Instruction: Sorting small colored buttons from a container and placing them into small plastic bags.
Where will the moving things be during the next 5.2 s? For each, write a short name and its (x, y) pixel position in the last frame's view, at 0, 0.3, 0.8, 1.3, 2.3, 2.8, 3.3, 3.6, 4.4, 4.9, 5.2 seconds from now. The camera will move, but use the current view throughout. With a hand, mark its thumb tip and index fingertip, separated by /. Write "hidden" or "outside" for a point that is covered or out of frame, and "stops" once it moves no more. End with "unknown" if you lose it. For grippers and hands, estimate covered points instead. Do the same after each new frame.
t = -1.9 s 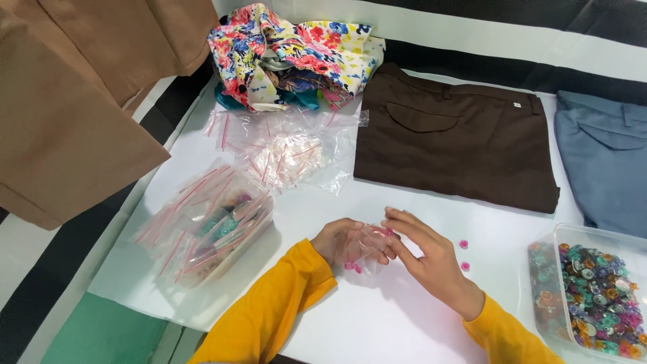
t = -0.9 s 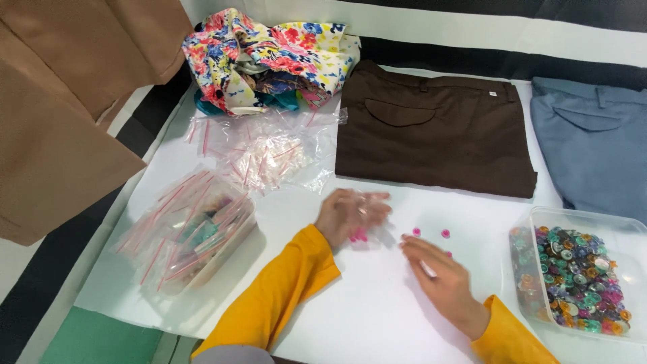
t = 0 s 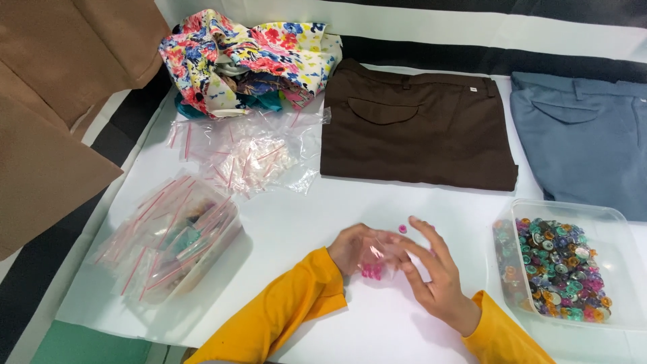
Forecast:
small clear zip bag: (376, 256) (345, 219) (355, 233) (375, 265) (363, 245) (367, 255) (371, 251) (372, 251) (360, 232) (387, 213) (385, 217)
pink button: (402, 229) (401, 234) (399, 243) (389, 251) hidden hidden hidden hidden hidden hidden hidden
pink button: (431, 230) (431, 230) (431, 230) (431, 230) (420, 240) hidden hidden hidden hidden hidden hidden
pink button: (434, 251) (434, 251) hidden hidden hidden (401, 256) (398, 240) hidden hidden hidden hidden
left hand: (377, 232)/(404, 248) (329, 192)/(359, 187) (350, 209)/(379, 209) (388, 248)/(409, 252) (361, 224)/(395, 227) (371, 234)/(392, 239) (366, 231)/(397, 235) (366, 228)/(401, 229) (337, 208)/(379, 200) (375, 226)/(374, 207) (376, 233)/(376, 229)
right hand: (406, 263)/(398, 239) (393, 263)/(384, 235) (402, 252)/(399, 239) (403, 261)/(394, 248) (418, 248)/(419, 234) (385, 242)/(377, 229) (396, 241)/(386, 224) (411, 224)/(409, 209) (392, 228)/(386, 203) (393, 221)/(386, 220) (381, 231)/(377, 227)

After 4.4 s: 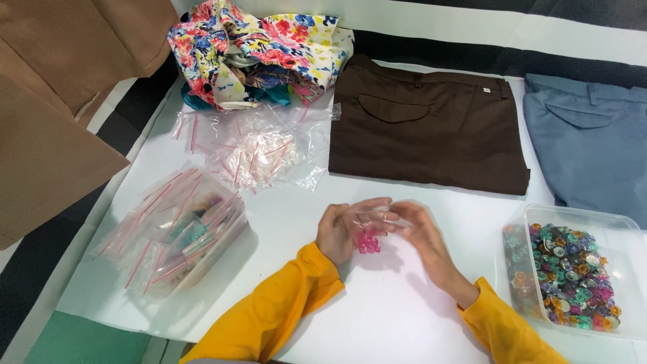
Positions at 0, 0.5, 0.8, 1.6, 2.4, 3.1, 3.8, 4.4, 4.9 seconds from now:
small clear zip bag: (370, 231) (398, 212) (396, 216) (397, 212) (404, 212) (404, 221) (412, 222) (414, 215) (414, 217)
left hand: (348, 205)/(390, 199) (385, 225)/(384, 206) (385, 231)/(385, 227) (383, 228)/(385, 225) (390, 232)/(390, 223) (385, 232)/(386, 225) (396, 248)/(390, 231) (389, 243)/(388, 236) (389, 241)/(389, 235)
right hand: (405, 227)/(397, 202) (404, 220)/(397, 219) (392, 230)/(387, 226) (399, 229)/(394, 220) (394, 230)/(396, 219) (394, 232)/(394, 219) (395, 229)/(398, 219) stops

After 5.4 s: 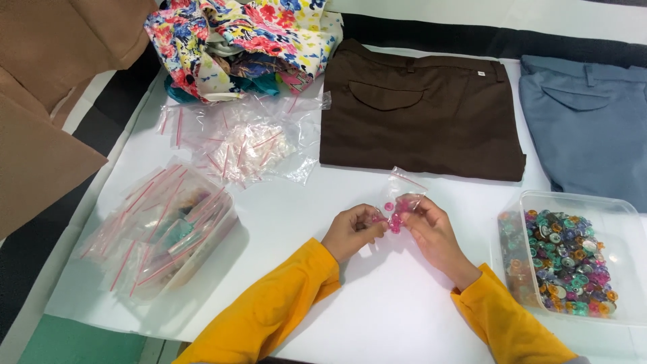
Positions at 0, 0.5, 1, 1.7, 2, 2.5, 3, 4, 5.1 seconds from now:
small clear zip bag: (400, 201) (389, 208) (395, 207) (401, 206) (403, 207) (396, 213) (385, 217) (394, 206) (393, 227)
left hand: (387, 227)/(385, 222) (382, 224)/(386, 219) (390, 232)/(384, 212) (386, 225)/(385, 215) (386, 219)/(387, 211) (384, 221)/(388, 218) (389, 238)/(385, 222) (385, 217)/(385, 209) (378, 234)/(381, 226)
right hand: (402, 213)/(400, 201) (392, 222)/(393, 209) (392, 227)/(390, 206) (407, 217)/(398, 199) (402, 214)/(395, 208) (397, 224)/(394, 216) (393, 230)/(393, 217) (397, 216)/(392, 210) (397, 216)/(390, 214)

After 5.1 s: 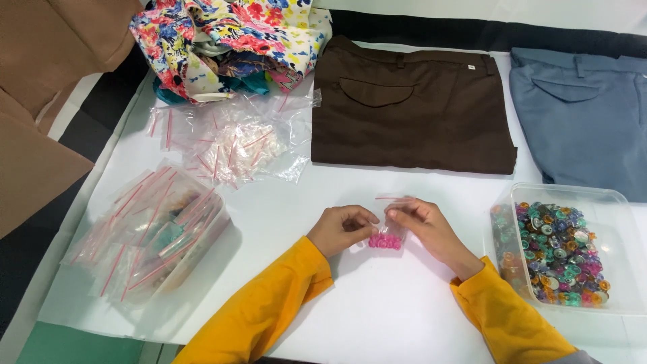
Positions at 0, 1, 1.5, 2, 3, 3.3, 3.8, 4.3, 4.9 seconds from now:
small clear zip bag: (388, 223) (380, 238) (381, 246) (381, 250) (374, 252) (368, 250) (274, 275) (110, 216) (154, 232)
left hand: (374, 231)/(376, 223) (364, 214)/(364, 216) (372, 224)/(373, 223) (373, 227)/(375, 225) (371, 224)/(368, 225) (365, 229)/(360, 232) (268, 258)/(270, 259) (160, 266)/(136, 247) (165, 264)/(163, 257)
right hand: (392, 213)/(385, 211) (394, 211)/(392, 222) (384, 223)/(389, 232) (381, 229)/(379, 229) (377, 229)/(375, 219) (380, 225)/(375, 228) (282, 272)/(278, 269) (118, 209)/(99, 201) (162, 237)/(153, 225)

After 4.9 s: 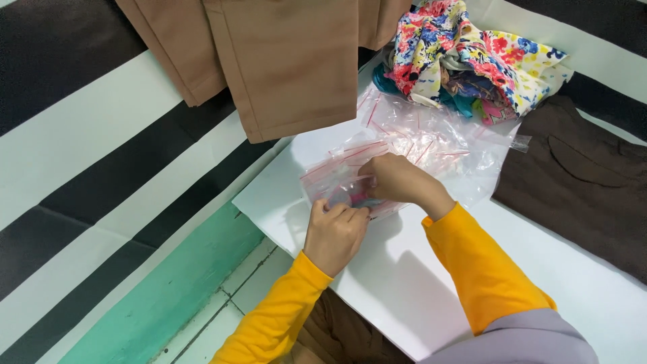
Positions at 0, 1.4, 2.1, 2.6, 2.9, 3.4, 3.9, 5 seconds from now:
small clear zip bag: (361, 190) (355, 197) (352, 197) (349, 202) (356, 201) (356, 201) (356, 201) hidden
left hand: (363, 220)/(365, 214) (332, 222)/(327, 188) (328, 211)/(328, 189) (331, 213)/(331, 193) (351, 206)/(349, 187) (393, 254)/(392, 237) (431, 260)/(429, 245) outside
right hand: (366, 197)/(359, 184) (370, 193)/(359, 181) (372, 200)/(359, 182) (369, 204)/(357, 189) (376, 187)/(379, 151) (398, 244)/(401, 224) (438, 258)/(437, 235) outside

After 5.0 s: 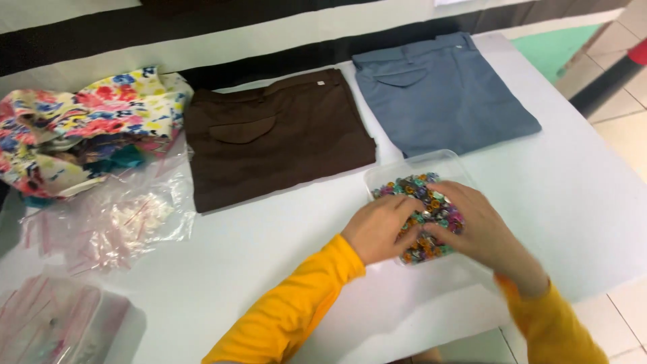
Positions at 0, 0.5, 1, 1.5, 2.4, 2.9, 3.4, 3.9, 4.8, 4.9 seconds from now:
small bunch of shiny buttons: hidden hidden hidden (433, 180) (415, 174) (428, 169) stops
left hand: (417, 228)/(420, 205) (403, 220)/(397, 172) (388, 181)/(399, 166) (403, 189)/(403, 174) (396, 183)/(398, 180) (404, 182)/(404, 172) (410, 216)/(399, 187) (389, 192)/(389, 190) (393, 199)/(395, 186) (392, 199)/(396, 192)
right hand: (425, 227)/(429, 187) (411, 218)/(403, 169) (421, 175)/(412, 163) (404, 194)/(407, 167) (417, 181)/(410, 172) (428, 171)/(420, 164) (429, 173)/(417, 158) (410, 212)/(404, 168) (431, 171)/(419, 156) (427, 176)/(415, 160)

